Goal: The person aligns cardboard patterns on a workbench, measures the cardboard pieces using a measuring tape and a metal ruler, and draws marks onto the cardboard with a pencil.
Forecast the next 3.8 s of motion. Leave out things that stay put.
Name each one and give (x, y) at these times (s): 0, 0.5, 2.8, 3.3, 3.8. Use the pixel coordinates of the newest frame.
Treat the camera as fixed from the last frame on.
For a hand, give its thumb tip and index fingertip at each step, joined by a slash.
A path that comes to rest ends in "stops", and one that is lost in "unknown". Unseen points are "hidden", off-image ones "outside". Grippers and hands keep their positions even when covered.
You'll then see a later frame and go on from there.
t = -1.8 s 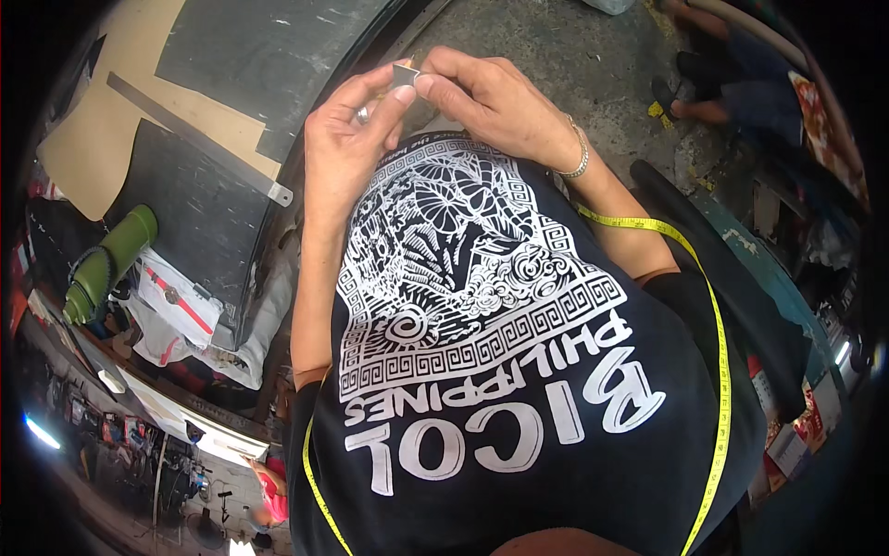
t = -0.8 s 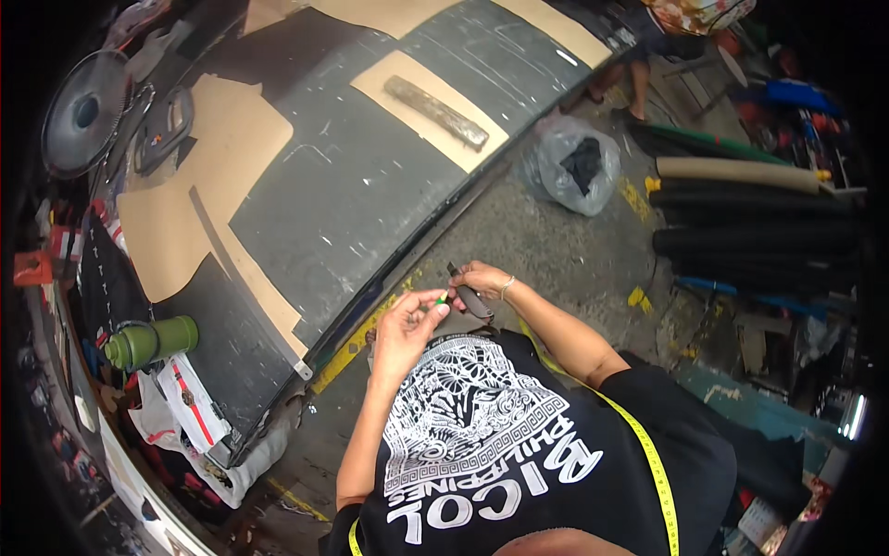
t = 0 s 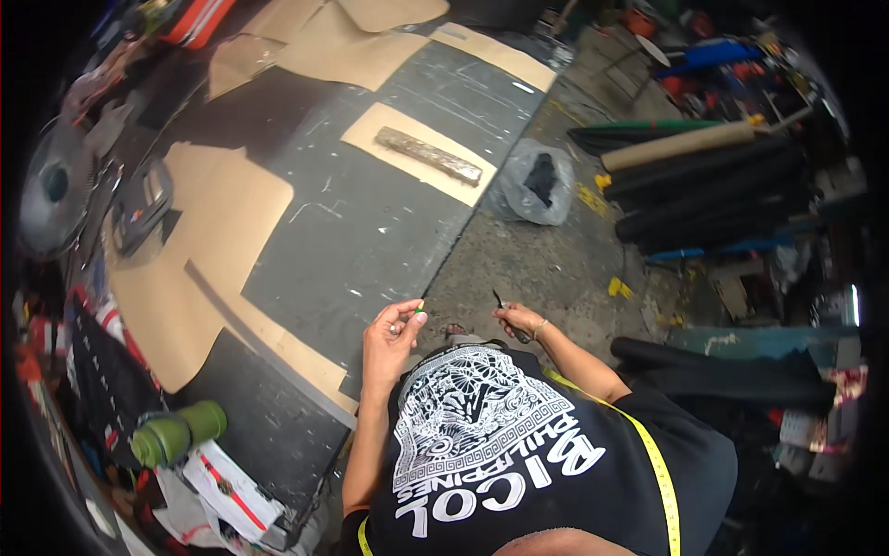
green pencil: (418, 309) (400, 256) hidden hidden hidden
dark-handled knife: (508, 320) (509, 262) (468, 69) stops
left hand: (428, 316)/(423, 303) (409, 260)/(406, 249) (146, 42)/(157, 20) unknown
right hand: (496, 314)/(501, 315) (505, 257)/(510, 254) unknown

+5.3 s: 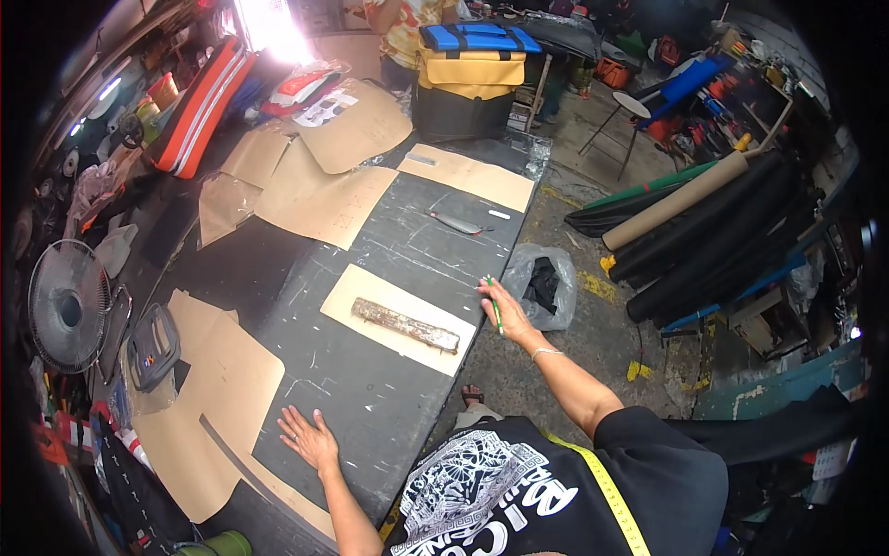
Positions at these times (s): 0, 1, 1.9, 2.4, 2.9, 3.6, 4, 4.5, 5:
green pencil: (495, 306) (488, 315) (492, 317) (495, 318) (499, 324) (500, 322) (490, 323) (485, 316) (496, 323)

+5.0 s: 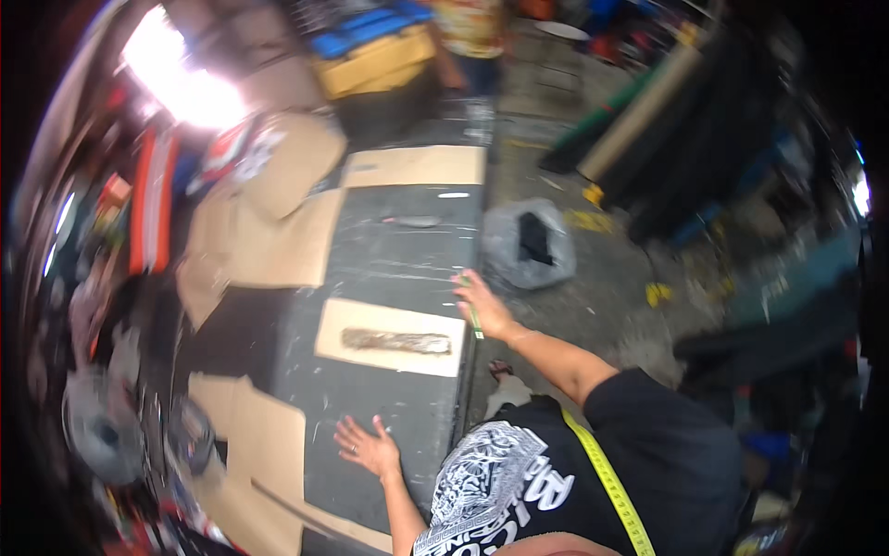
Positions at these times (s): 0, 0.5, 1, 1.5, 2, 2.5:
left hand: (380, 422)/(349, 422) (385, 421)/(354, 422) (391, 419)/(354, 419) (369, 437)/(362, 432) (381, 449)/(379, 446) (363, 426)/(361, 424)

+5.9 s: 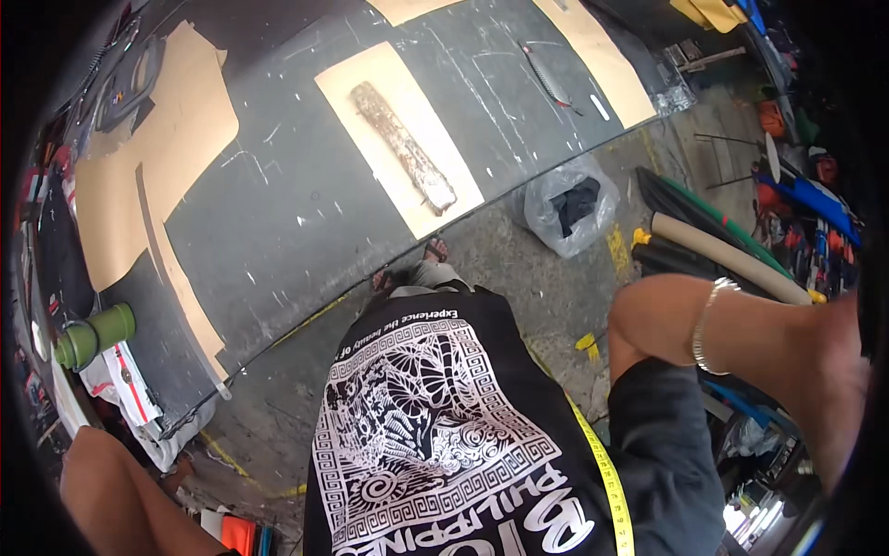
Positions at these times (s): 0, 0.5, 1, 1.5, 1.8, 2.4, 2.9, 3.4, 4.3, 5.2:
green pencil: hidden (616, 279) (553, 174) (532, 191) (532, 193) (541, 197) (549, 194) (538, 191) (532, 190) (625, 102)

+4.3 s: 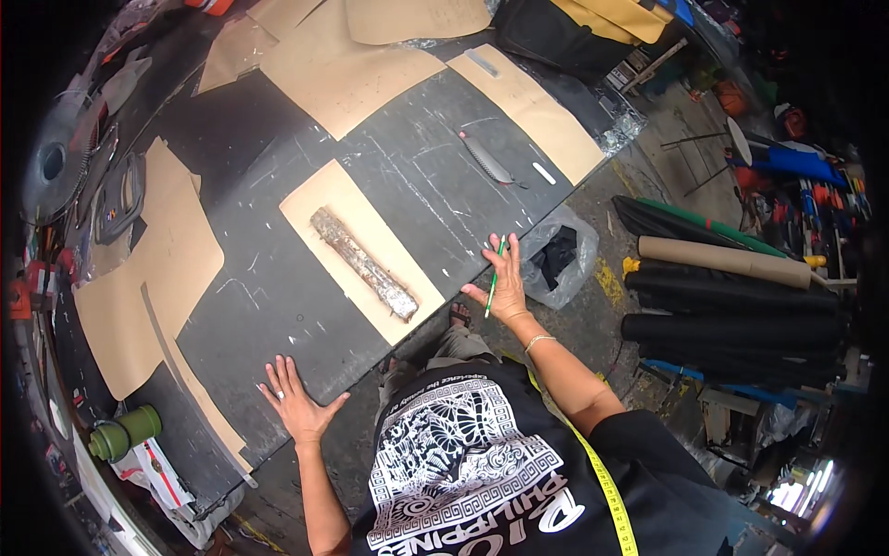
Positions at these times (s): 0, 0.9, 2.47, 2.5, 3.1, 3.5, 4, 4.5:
green pencil: (495, 277) (562, 168) (341, 294) (336, 317) (379, 395) (407, 390) (383, 361) (311, 338)
cardboard pattern sheet with rounded corners: (347, 72) (347, 72) (274, 276) (287, 294) (331, 352) (327, 358) (323, 360) (282, 367)
right hand: (467, 290)/(490, 252) (547, 158)/(537, 155) (327, 334)/(336, 330) (327, 349)/(338, 349) (382, 416)/(389, 412) (412, 401)/(424, 403) (394, 373)/(391, 369) (298, 351)/(297, 344)

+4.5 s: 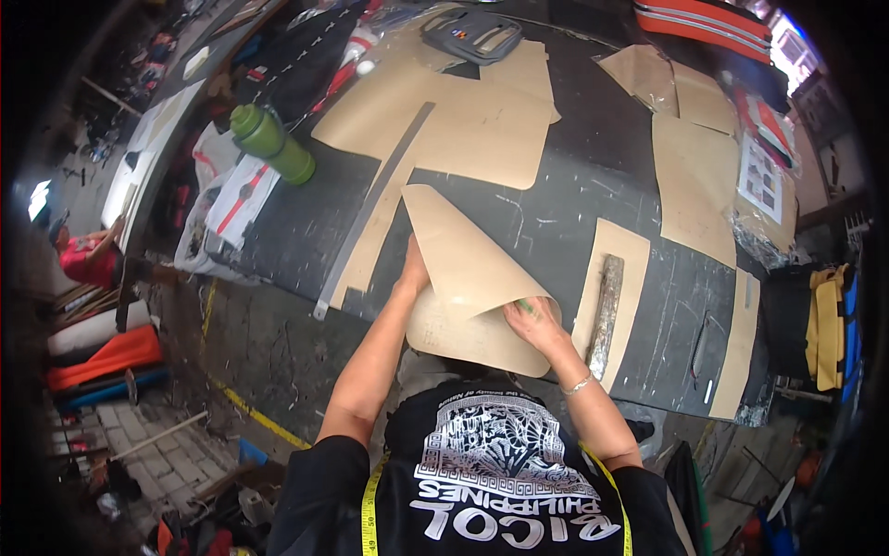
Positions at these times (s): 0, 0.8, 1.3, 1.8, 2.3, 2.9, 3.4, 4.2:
green pencil: (525, 306) (514, 240) (507, 244) (509, 244) (508, 239) (508, 232) (508, 235) (513, 251)
cardboard pattern sheet with rounded corners: (475, 289) (492, 263) (486, 262) (486, 262) (486, 262) (486, 262) (481, 256) (493, 278)
gray plastic case: (472, 36) (472, 36) (477, 35) (490, 43) (477, 94) (453, 83) stops
left hand: (454, 242)/(454, 230) (456, 130)/(460, 131) (483, 53)/(485, 69) (472, 47)/(475, 50) (445, 55)/(450, 51) (440, 258)/(451, 233) (445, 278)/(447, 244) (464, 281)/(467, 246)
right hand: (508, 300)/(507, 294) (491, 227)/(531, 219) (485, 235)/(526, 224) (486, 233)/(527, 224) unknown

